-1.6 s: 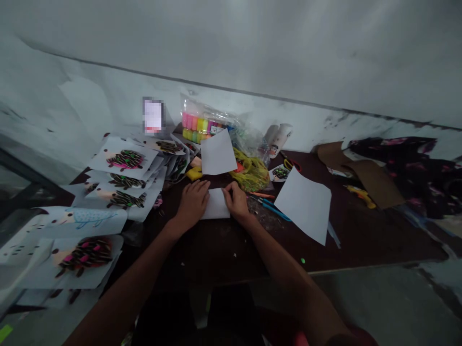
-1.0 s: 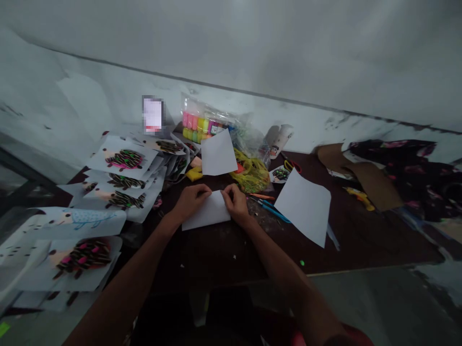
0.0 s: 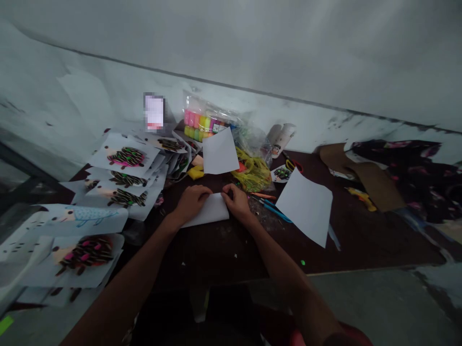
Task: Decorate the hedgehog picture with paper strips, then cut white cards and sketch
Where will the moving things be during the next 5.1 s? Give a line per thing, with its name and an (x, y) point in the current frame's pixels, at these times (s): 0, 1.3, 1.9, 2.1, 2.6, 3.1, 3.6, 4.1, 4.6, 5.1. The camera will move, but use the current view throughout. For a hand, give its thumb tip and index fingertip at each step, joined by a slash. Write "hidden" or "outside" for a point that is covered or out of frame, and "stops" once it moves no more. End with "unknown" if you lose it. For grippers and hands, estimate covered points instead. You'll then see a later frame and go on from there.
left hand: (207, 194)/(213, 196) (207, 194)/(211, 198) (215, 201)/(217, 195) (217, 206)/(217, 194) (203, 197)/(211, 193) (199, 199)/(210, 191) (208, 205)/(210, 191) (200, 201)/(207, 188) (192, 191)/(192, 181) (195, 200)/(196, 193)
right hand: (224, 193)/(222, 192) (220, 192)/(218, 194) (221, 192)/(219, 194) (222, 192)/(219, 194) (201, 212)/(205, 193) (202, 215)/(208, 195) (211, 215)/(218, 196) (195, 211)/(200, 191) (212, 201)/(214, 193) (214, 200)/(216, 196)

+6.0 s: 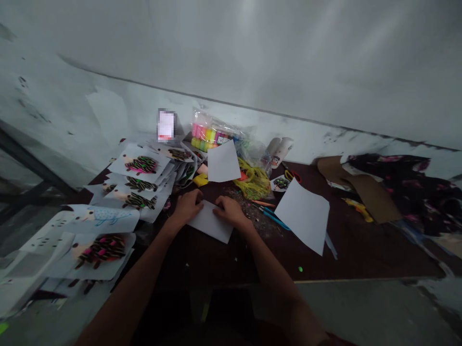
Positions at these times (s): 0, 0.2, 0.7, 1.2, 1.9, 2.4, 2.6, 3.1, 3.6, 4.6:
small folded white card: (211, 221) (211, 220) (221, 208) (221, 207) (219, 210) (219, 211) (219, 212) (219, 213) (218, 211) (218, 208)
left hand: (200, 202)/(202, 199) (201, 202)/(203, 198) (219, 191)/(212, 193) (218, 191)/(212, 195) (218, 189)/(214, 196) (219, 190)/(215, 196) (219, 192)/(215, 198) (220, 192)/(215, 197) (212, 194)/(204, 197) (208, 190)/(204, 192)
right hand: (215, 210)/(214, 206) (216, 206)/(215, 207) (221, 189)/(224, 192) (223, 187)/(221, 193) (218, 189)/(219, 194) (219, 188)/(219, 192) (219, 187)/(219, 192) (220, 187)/(219, 192) (223, 189)/(222, 193) (228, 187)/(226, 192)

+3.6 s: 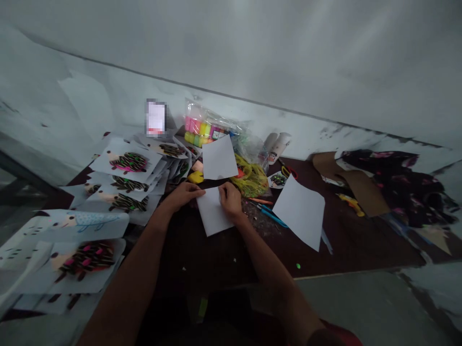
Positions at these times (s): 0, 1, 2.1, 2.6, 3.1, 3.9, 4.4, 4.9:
small folded white card: (216, 210) (216, 207) (212, 207) (208, 219) (208, 221) (226, 201) (230, 195) (231, 193)
left hand: (209, 193)/(201, 196) (205, 189)/(201, 191) (204, 185)/(200, 187) (210, 191)/(208, 188) (212, 194)/(207, 198) (212, 198)/(210, 199) (210, 196)/(210, 195) (215, 185)/(214, 188)
right hand: (221, 187)/(220, 192) (225, 185)/(224, 190) (227, 184)/(226, 192) (211, 188)/(210, 192) (211, 190)/(209, 193) (239, 174)/(239, 178) (247, 172)/(246, 175) (249, 170)/(247, 174)

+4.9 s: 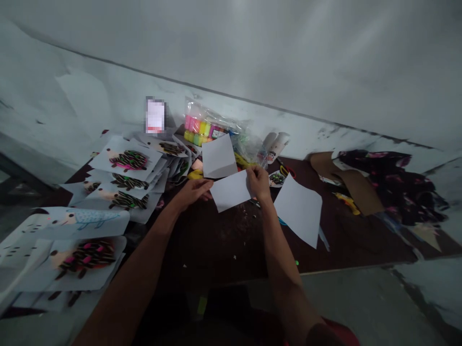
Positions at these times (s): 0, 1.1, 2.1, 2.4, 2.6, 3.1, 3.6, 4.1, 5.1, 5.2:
small folded white card: (231, 191) (206, 182) (208, 175) (205, 195) (198, 201) (197, 208) (199, 202) (197, 199) stops
blue craft knife: (282, 222) (282, 222) (282, 222) (282, 222) (282, 222) (277, 221) (260, 209) (240, 202) stops
right hand: (248, 168)/(247, 173) (220, 196)/(225, 202) (224, 187)/(223, 193) (223, 199)/(225, 205) (227, 198)/(227, 207) (267, 208)/(262, 204) (258, 208)/(254, 201) (235, 201)/(231, 195) (233, 200)/(230, 195) (232, 201)/(229, 195)

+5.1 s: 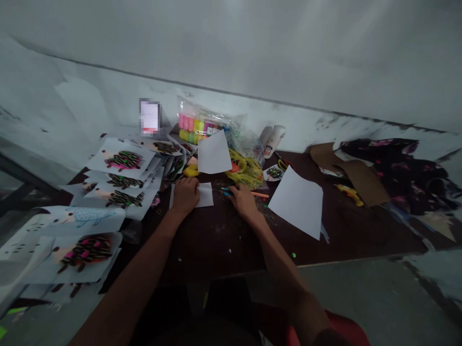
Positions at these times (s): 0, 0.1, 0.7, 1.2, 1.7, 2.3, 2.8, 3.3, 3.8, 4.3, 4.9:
blue craft knife: (228, 194) (228, 194) (226, 202) (227, 206) (227, 206) (226, 208) (223, 208) (221, 208) (226, 205) (225, 204) (226, 199)
left hand: (196, 187)/(200, 188) (196, 188)/(199, 187) (201, 189)/(207, 190) (203, 195)/(212, 193) (206, 198)/(212, 195) (206, 197)/(213, 194) (206, 195)/(212, 194) (203, 193)/(211, 193) (201, 194)/(213, 191) (197, 191)/(207, 186) (195, 188)/(194, 188)
right hand: (229, 195)/(226, 190) (227, 196)/(225, 191) (227, 203)/(223, 198) (229, 207)/(224, 201) (229, 208)/(224, 202) (227, 209)/(222, 203) (223, 210)/(219, 203) (221, 211)/(216, 204) (226, 206)/(222, 200) (225, 207)/(222, 200) (225, 200)/(223, 194)

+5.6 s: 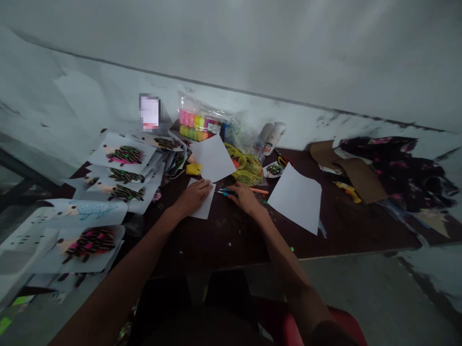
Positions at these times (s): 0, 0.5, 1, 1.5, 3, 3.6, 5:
blue craft knife: (227, 194) (228, 195) (226, 198) (226, 200) (224, 209) (224, 212) (243, 198)
right hand: (227, 195)/(223, 190) (228, 197)/(224, 192) (227, 198)/(223, 193) (227, 201)/(221, 198) (224, 210)/(217, 207) (225, 214)/(218, 210) (229, 163)/(226, 163)

